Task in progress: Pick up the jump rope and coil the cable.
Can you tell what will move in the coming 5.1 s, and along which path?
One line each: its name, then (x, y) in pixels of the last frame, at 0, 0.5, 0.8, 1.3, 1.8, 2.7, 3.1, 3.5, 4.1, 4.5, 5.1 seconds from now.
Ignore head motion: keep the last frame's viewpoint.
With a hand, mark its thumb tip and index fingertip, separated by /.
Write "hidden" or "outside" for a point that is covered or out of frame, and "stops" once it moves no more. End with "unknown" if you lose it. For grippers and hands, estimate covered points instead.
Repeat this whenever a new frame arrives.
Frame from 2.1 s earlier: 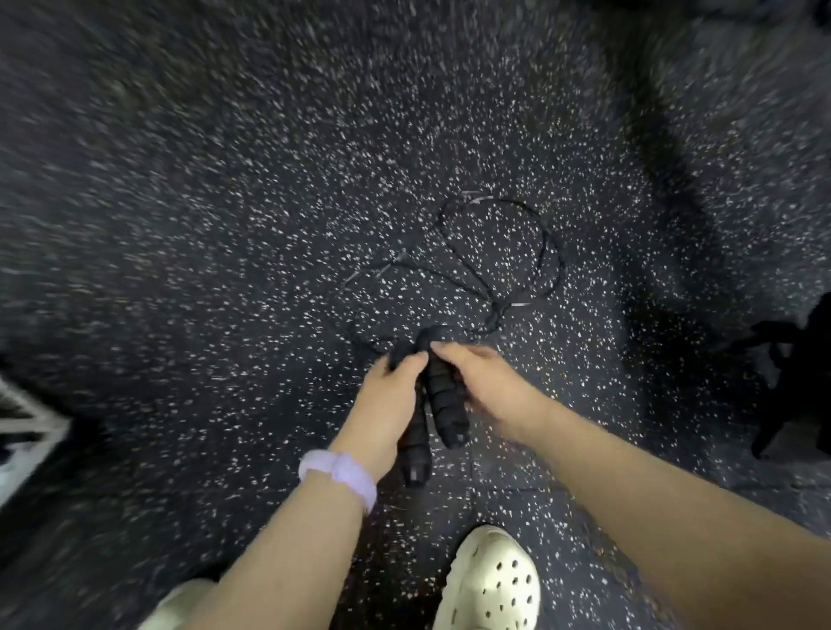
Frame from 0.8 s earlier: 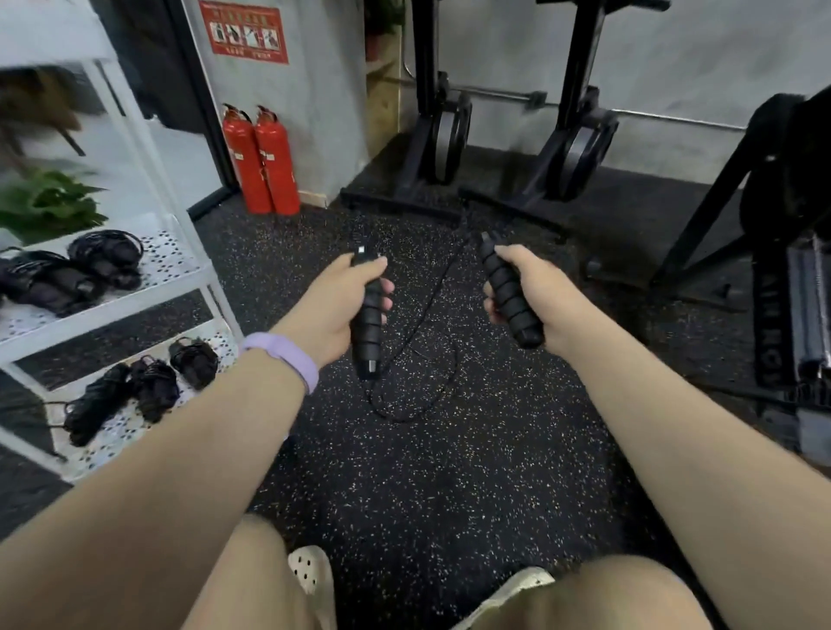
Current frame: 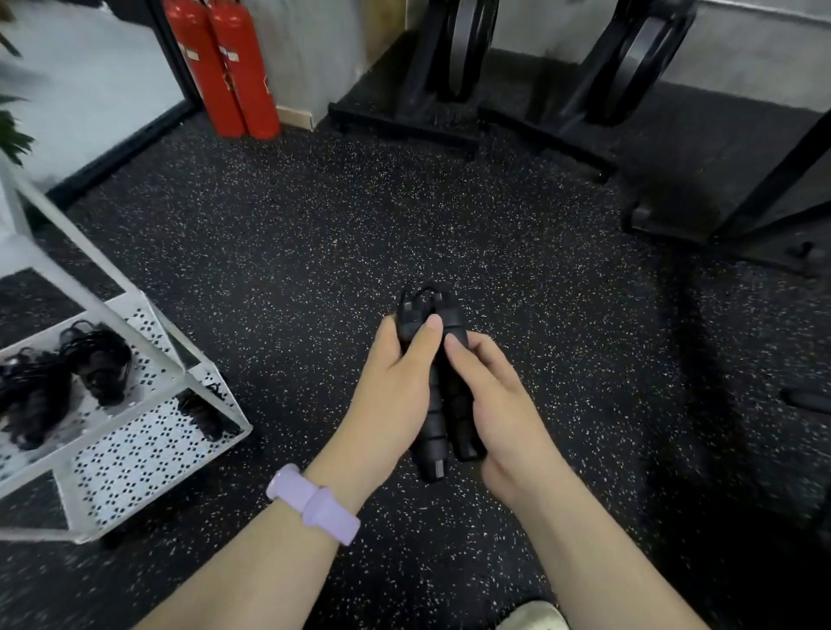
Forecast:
black jump rope with foam handles: (439, 383) (403, 416) (380, 379) (352, 357) (411, 376) (454, 377) (449, 379) (451, 379) (466, 369) (469, 386) (492, 364)
left hand: (437, 316)/(444, 315) (391, 351)/(402, 346) (372, 309)/(393, 320) (344, 291)/(361, 304) (408, 313)/(422, 325) (454, 317)/(467, 337) (459, 306)/(462, 338) (458, 316)/(455, 345) (428, 297)/(443, 347) (388, 303)/(426, 311) (452, 370)/(455, 393)
right hand: (440, 339)/(430, 346) (411, 351)/(377, 363) (400, 339)/(367, 334) (374, 327)/(338, 321) (408, 410)/(384, 352) (451, 419)/(408, 367) (448, 421)/(407, 379) (452, 433)/(412, 398) (451, 418)/(429, 397) (477, 436)/(398, 396) (479, 405)/(445, 383)

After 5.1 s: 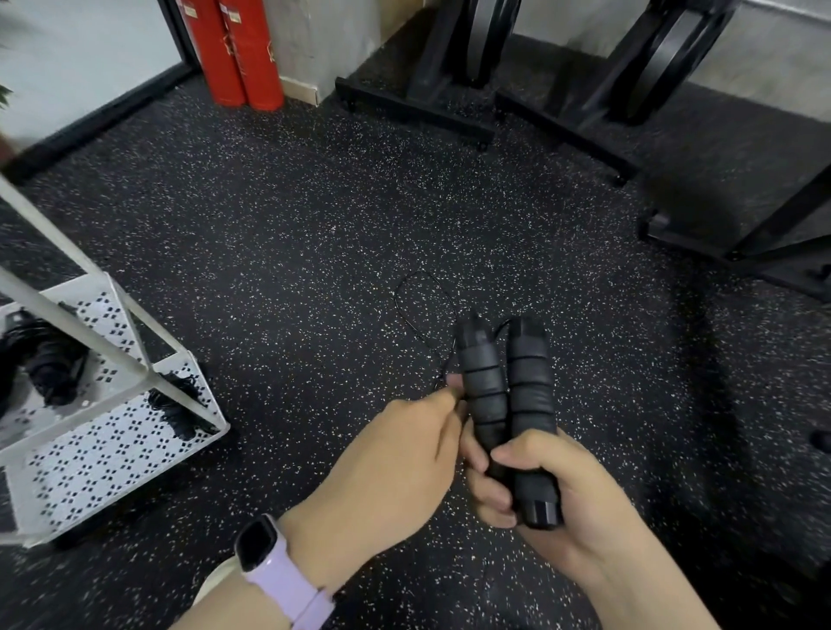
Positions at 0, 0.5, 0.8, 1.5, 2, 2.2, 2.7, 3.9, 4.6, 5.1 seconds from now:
black jump rope with foam handles: (509, 405) (600, 374) (558, 389) (464, 531) (497, 402) (467, 393) (440, 404) (571, 364) (432, 515) (451, 426)
left hand: (458, 406)/(460, 435) (436, 380)/(421, 448) (400, 337)/(379, 409) (484, 409)/(424, 454) (466, 402)/(456, 424) (503, 403)/(474, 414) (473, 392)/(463, 420) (416, 376)/(375, 419) (444, 400)/(419, 430) (395, 432)/(404, 450)
right hand: (493, 467)/(450, 424) (564, 401)/(544, 355) (521, 428)/(530, 427) (487, 609)/(496, 592) (476, 457)/(476, 446) (449, 460)/(443, 423) (426, 478)/(443, 380) (547, 380)/(557, 331) (457, 560)/(407, 458) (460, 486)/(439, 407)

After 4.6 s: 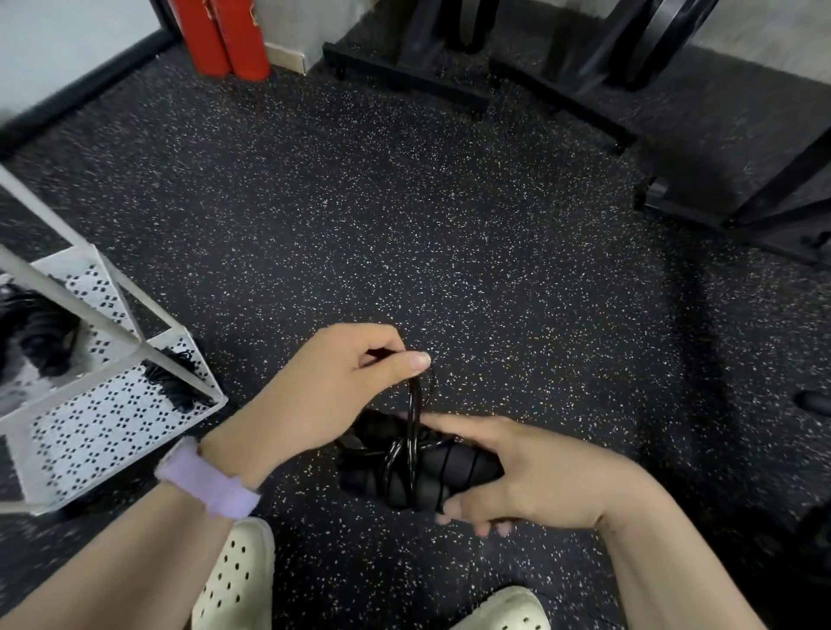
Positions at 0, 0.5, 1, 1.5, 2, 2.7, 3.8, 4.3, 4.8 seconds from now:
black jump rope with foam handles: (418, 465) (437, 382) (430, 373) (434, 351) (575, 302) (427, 409) (414, 373) (431, 350) (537, 320)
left hand: (429, 356)/(405, 386) (383, 391)/(391, 405) (400, 384)/(401, 397) (395, 337)/(404, 374) (400, 316)/(364, 376) (418, 337)/(391, 352) unknown
right hand: (443, 507)/(394, 414) (444, 435)/(425, 364) (420, 418)/(420, 316) (426, 389)/(412, 337) (546, 325)/(563, 292) (453, 444)/(412, 371) (399, 431)/(424, 333) (416, 392)/(406, 326) (514, 333)/(522, 309)

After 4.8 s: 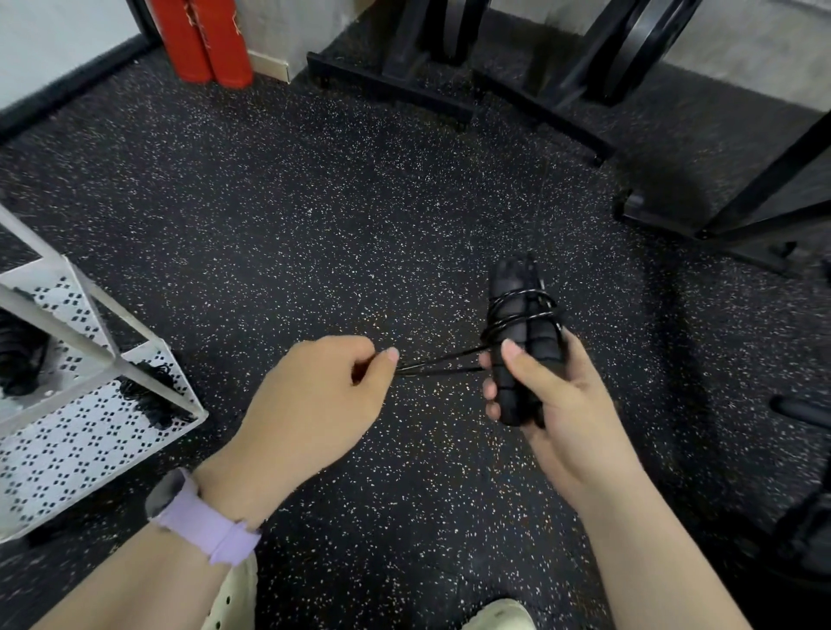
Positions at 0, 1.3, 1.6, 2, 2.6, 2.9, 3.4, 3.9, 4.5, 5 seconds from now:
black jump rope with foam handles: (525, 335) (398, 488) (425, 444) (451, 360) (490, 326) (514, 339) (427, 466) (423, 519) (448, 370) (476, 351)
left hand: (394, 343)/(355, 393) (440, 403)/(386, 429) (416, 411)/(390, 439) (412, 361)/(413, 408) (396, 344)/(378, 396) (403, 342)/(360, 392) (417, 431)/(369, 451) (452, 410)/(417, 444) (407, 368)/(431, 402) (405, 374)/(379, 421)
right hand: (502, 348)/(510, 322) (404, 547)/(370, 460) (455, 516)/(437, 357) (443, 398)/(438, 325) (473, 355)/(475, 321) (496, 352)/(521, 323) (437, 506)/(406, 421) (462, 563)/(407, 506) (440, 404)/(425, 368) (452, 376)/(455, 346)

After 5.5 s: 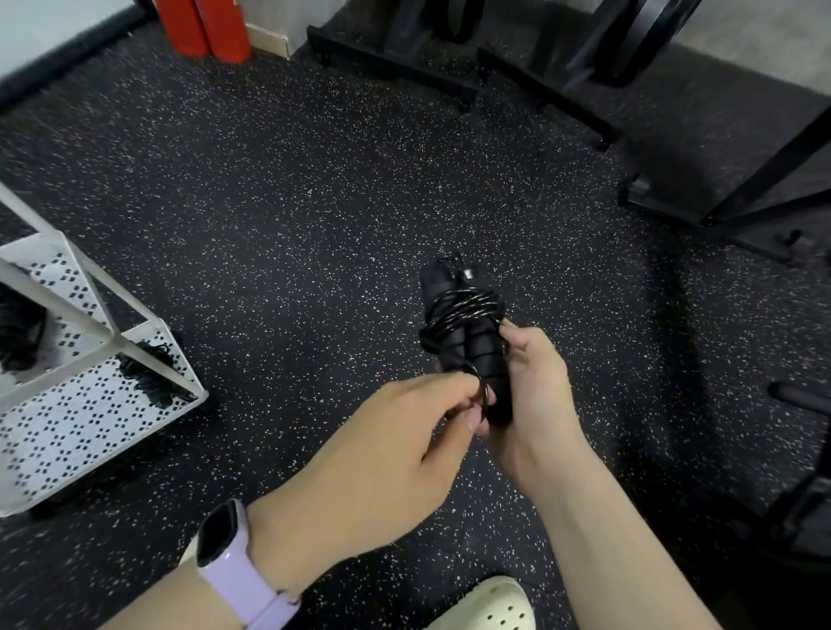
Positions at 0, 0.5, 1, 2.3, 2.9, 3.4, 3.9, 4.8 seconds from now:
black jump rope with foam handles: (467, 333) (446, 328) (448, 383) (445, 418) (435, 406) (423, 369) (379, 341) (154, 357)
left hand: (472, 409)/(484, 428) (456, 378)/(485, 348) (446, 379)/(449, 385) (443, 429)/(438, 433) (437, 377)/(436, 378) (387, 321)/(387, 339) (372, 313)/(371, 321) (96, 289)/(186, 324)
right hand: (486, 334)/(455, 322) (457, 339)/(436, 326) (428, 364)/(434, 357) (416, 383)/(413, 401) (406, 356)/(414, 373) (419, 344)/(428, 354) (391, 329)/(391, 312) (187, 360)/(167, 323)

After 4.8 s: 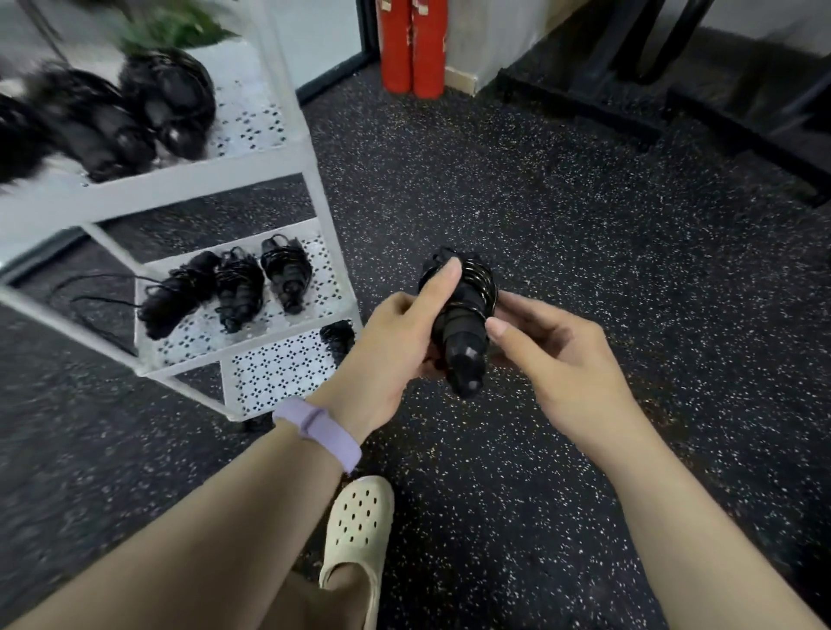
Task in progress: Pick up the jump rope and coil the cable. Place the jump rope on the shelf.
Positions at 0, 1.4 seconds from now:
black jump rope with foam handles: (461, 318) (307, 403)
left hand: (466, 260)/(457, 300) (320, 403)/(289, 395)
right hand: (489, 325)/(485, 294) (326, 397)/(326, 387)

